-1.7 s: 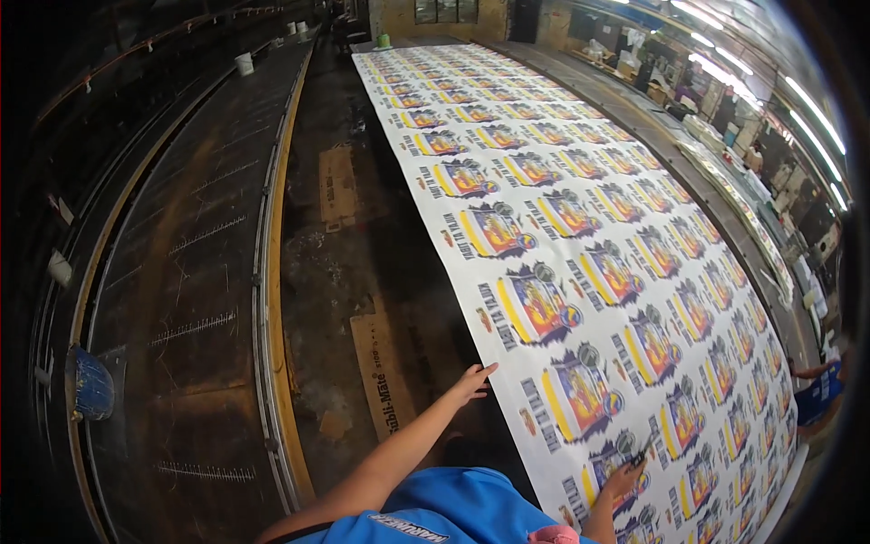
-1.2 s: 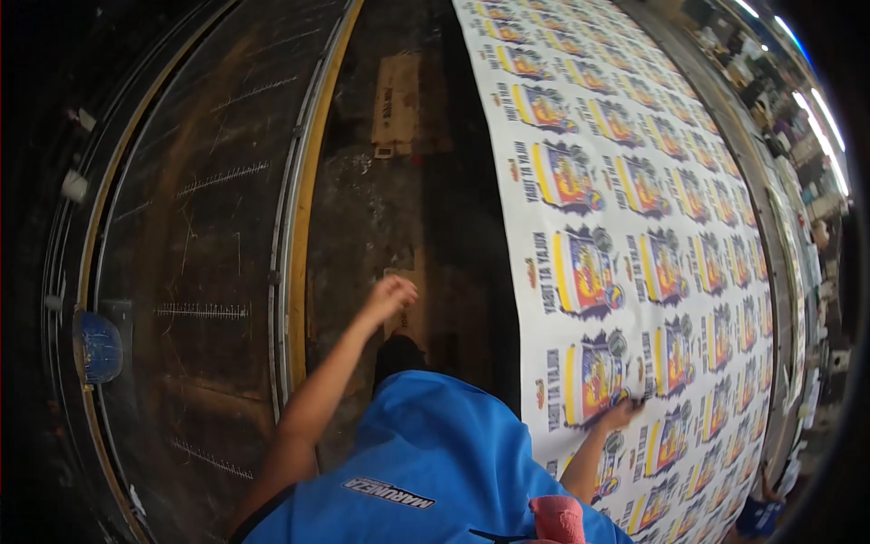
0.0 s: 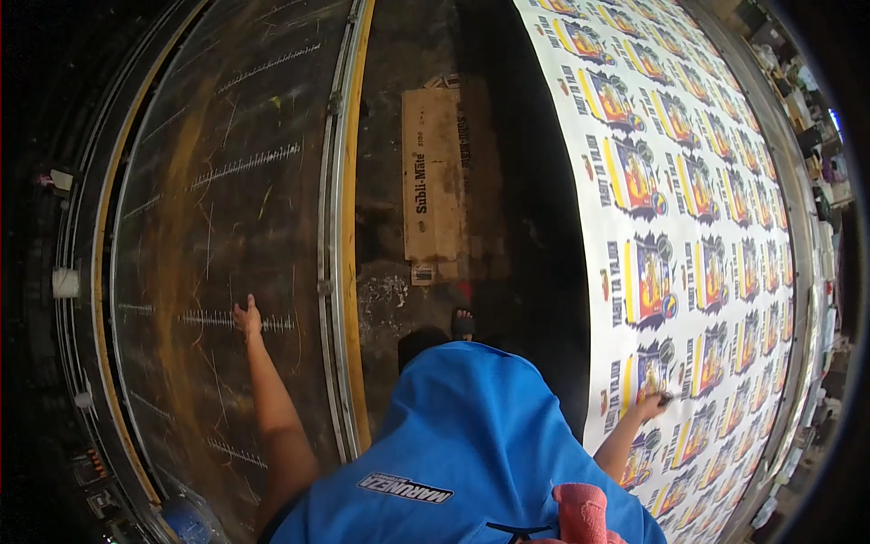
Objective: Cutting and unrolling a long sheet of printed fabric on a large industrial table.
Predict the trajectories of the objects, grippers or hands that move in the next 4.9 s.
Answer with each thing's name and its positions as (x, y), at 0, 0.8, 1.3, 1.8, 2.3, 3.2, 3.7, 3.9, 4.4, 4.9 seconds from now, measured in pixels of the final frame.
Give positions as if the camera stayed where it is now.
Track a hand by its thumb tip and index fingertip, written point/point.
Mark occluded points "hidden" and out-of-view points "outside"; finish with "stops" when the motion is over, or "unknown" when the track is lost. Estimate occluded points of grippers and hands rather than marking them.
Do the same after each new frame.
black-handled scissors: (667, 397) (602, 80) (572, 20) outside outside outside outside outside outside outside
long white printed fabric sheet: (680, 245) (680, 245) (680, 245) (680, 245) (680, 245) outside outside stops
left hand: (262, 298)/(246, 307) (255, 221)/(245, 249) (348, 11)/(332, 11) outside outside outside outside stops
right hand: (673, 393)/(676, 396) (594, 84)/(604, 82) (564, 21)/(573, 19) outside outside outside outside outside outside outside

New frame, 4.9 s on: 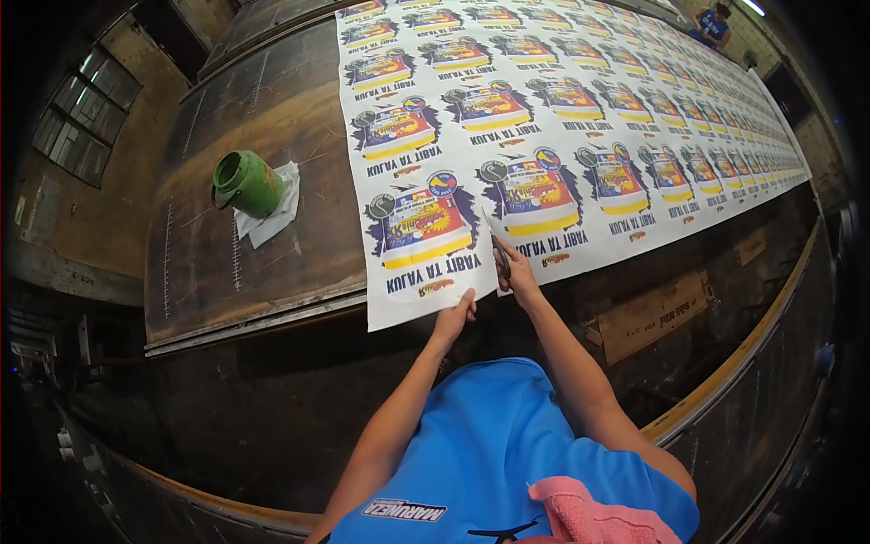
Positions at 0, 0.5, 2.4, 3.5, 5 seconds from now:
black-handled scissors: (499, 258) (470, 156) (617, 270) (612, 278) (616, 251)
long white printed fabric sheet: (544, 136) (525, 105) (552, 122) (632, 142) (618, 154)
left hand: (472, 290)/(474, 305) (467, 315)/(468, 333) (511, 275)/(502, 272) (561, 264)/(560, 271) (566, 276)/(564, 280)
right hand: (495, 251)/(494, 237) (460, 152)/(459, 145) (614, 274)/(610, 259) (619, 278)/(604, 270) (621, 255)/(611, 243)

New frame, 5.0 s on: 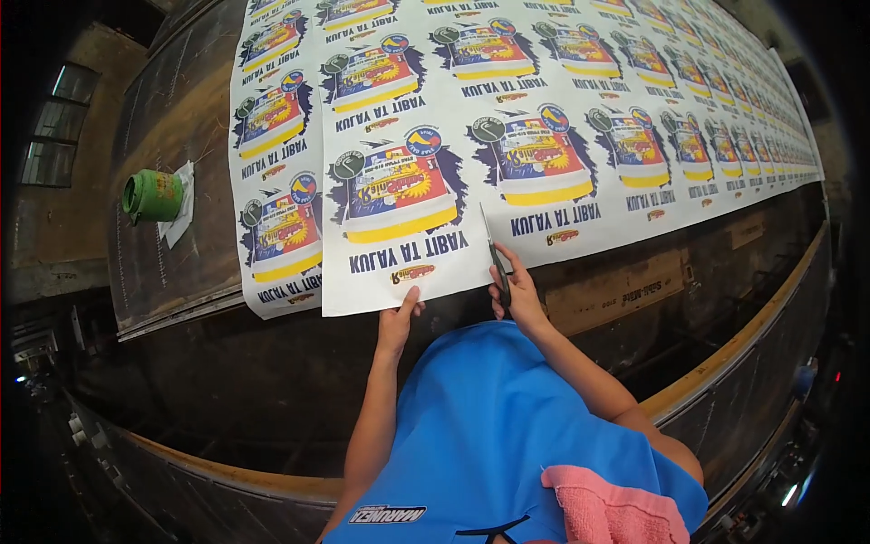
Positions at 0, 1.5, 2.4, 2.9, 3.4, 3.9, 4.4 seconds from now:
black-handled scissors: (496, 261) (428, 14) (605, 262) (629, 260) (624, 229) (585, 120) (532, 31)
long white printed fabric sheet: (523, 122) (452, 68) (568, 63) (628, 97) (634, 100) (593, 62) (554, 55)
left hand: (416, 290)/(418, 292) (403, 324)/(411, 347) (509, 236)/(508, 231) (574, 234)/(569, 236) (572, 235)/(570, 240) (567, 253)/(562, 247) (574, 268)/(563, 266)
right hand: (497, 270)/(495, 247) (425, 13)/(423, 9) (619, 263)/(598, 253) (633, 266)/(617, 256) (620, 221)/(612, 220) (580, 107)/(575, 114) (529, 21)/(525, 31)

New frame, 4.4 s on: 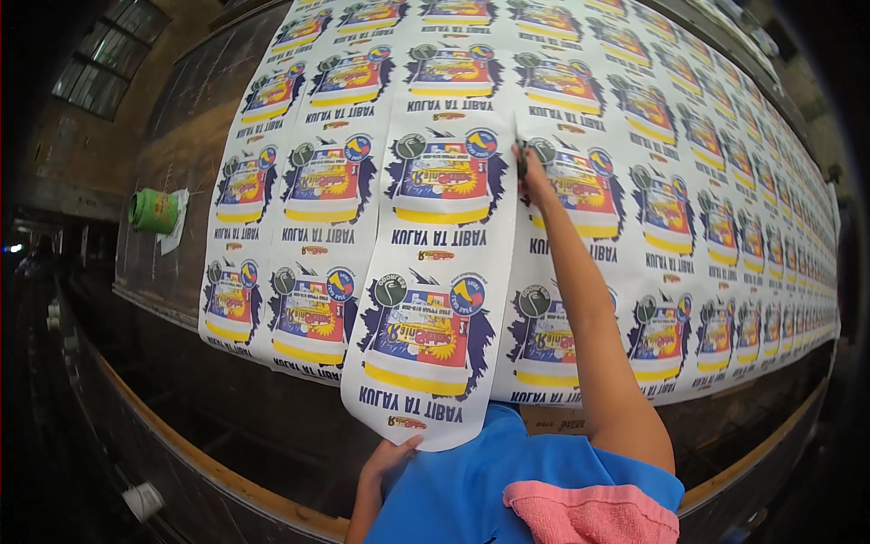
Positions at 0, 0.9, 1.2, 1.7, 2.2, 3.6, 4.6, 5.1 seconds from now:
black-handled scissors: (521, 156) (556, 220) (620, 316) (588, 465) (601, 441) (622, 132) (679, 409) (673, 432)
long white printed fabric sheet: (530, 197) (517, 208) (552, 211) (624, 256) (637, 278) (622, 230) (647, 250) (689, 286)
left hand: (421, 438)/(421, 428) (432, 425)/(435, 427) (492, 413)/(494, 406) (551, 411)/(552, 406) (551, 421)/(549, 426) (548, 450)/(550, 460) (598, 410)/(598, 398) (641, 404)/(634, 408)
right hand: (519, 144)/(516, 152) (549, 222)/(548, 214) (617, 323)/(617, 312) (592, 471)/(579, 461) (599, 442)/(591, 437) (614, 118)/(608, 129) (678, 415)/(673, 404) (676, 435)/(663, 429)

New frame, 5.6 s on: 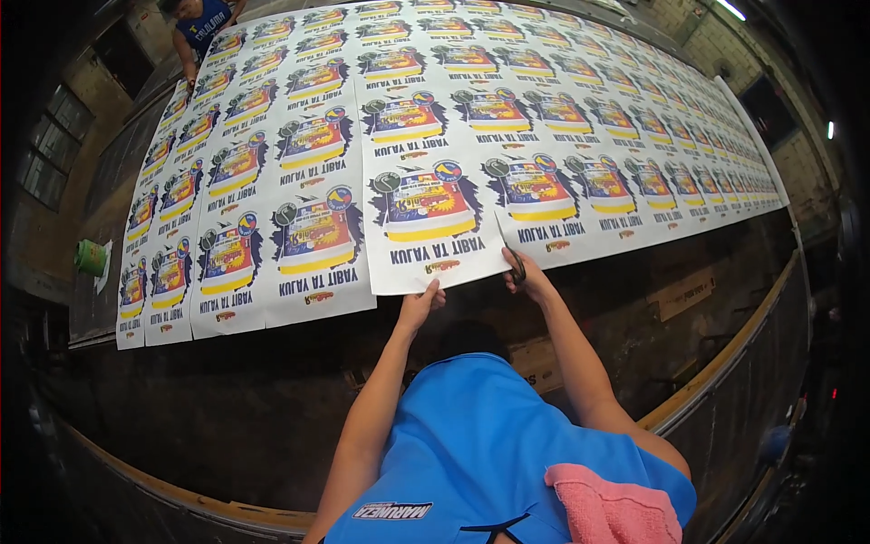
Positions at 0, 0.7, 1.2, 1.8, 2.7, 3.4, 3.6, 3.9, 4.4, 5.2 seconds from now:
black-handled scissors: (514, 262) (460, 136) (436, 88) (518, 159) (609, 266) (579, 208) (568, 186) (551, 146) (519, 101) (519, 90)
long white printed fabric sheet: (442, 150) (445, 112) (424, 111) (462, 116) (540, 145) (549, 149) (554, 138) (555, 114) (534, 90) (527, 98)
left hand: (436, 281)/(440, 293) (430, 306)/(433, 312) (429, 308)/(434, 314) (472, 275)/(478, 279) (562, 258)/(563, 266) (557, 267)/(561, 275) (559, 273)/(561, 281) (558, 281)/(560, 287) (564, 286)/(563, 293) (558, 287)/(565, 299)
right hand: (503, 250)/(499, 261) (452, 126)/(456, 125) (431, 82)/(430, 86) (514, 162)/(511, 152) (610, 268)/(600, 264) (574, 200)/(568, 192) (563, 183)/(560, 174) (547, 138)/(542, 135) (513, 92)/(510, 93) (521, 86)/(515, 82)

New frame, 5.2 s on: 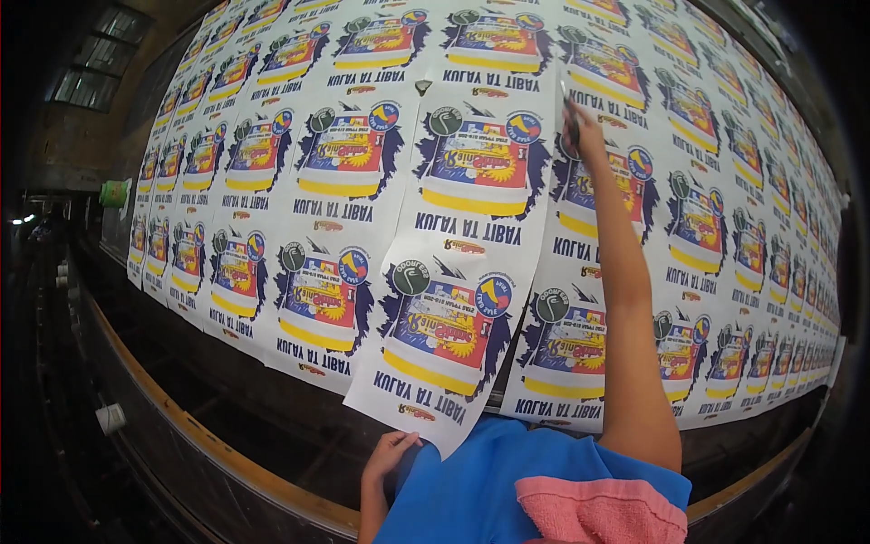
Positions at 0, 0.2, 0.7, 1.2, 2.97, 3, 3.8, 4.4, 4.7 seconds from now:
black-handled scissors: (570, 120) (596, 228) (631, 418) (598, 457) (661, 98) (659, 105) (647, 417) (658, 461) (673, 449)
long white printed fabric sheet: (489, 204) (528, 220) (596, 289) (613, 315) (620, 206) (621, 205) (684, 286) (674, 313) (689, 326)
left hand: (417, 436)/(419, 447) (417, 430)/(419, 441) (500, 429)/(507, 412) (542, 426)/(541, 421) (503, 457)/(503, 456) (503, 455)/(503, 460) (582, 427)/(576, 419) (632, 417)/(631, 410) (629, 422)/(621, 425)
right hand: (574, 116)/(571, 103) (597, 221)/(595, 202) (634, 432)/(626, 410) (594, 467)/(595, 450) (656, 93)/(654, 85) (658, 102)/(656, 93) (644, 423)/(653, 406) (656, 473)/(656, 454) (671, 455)/(677, 437)

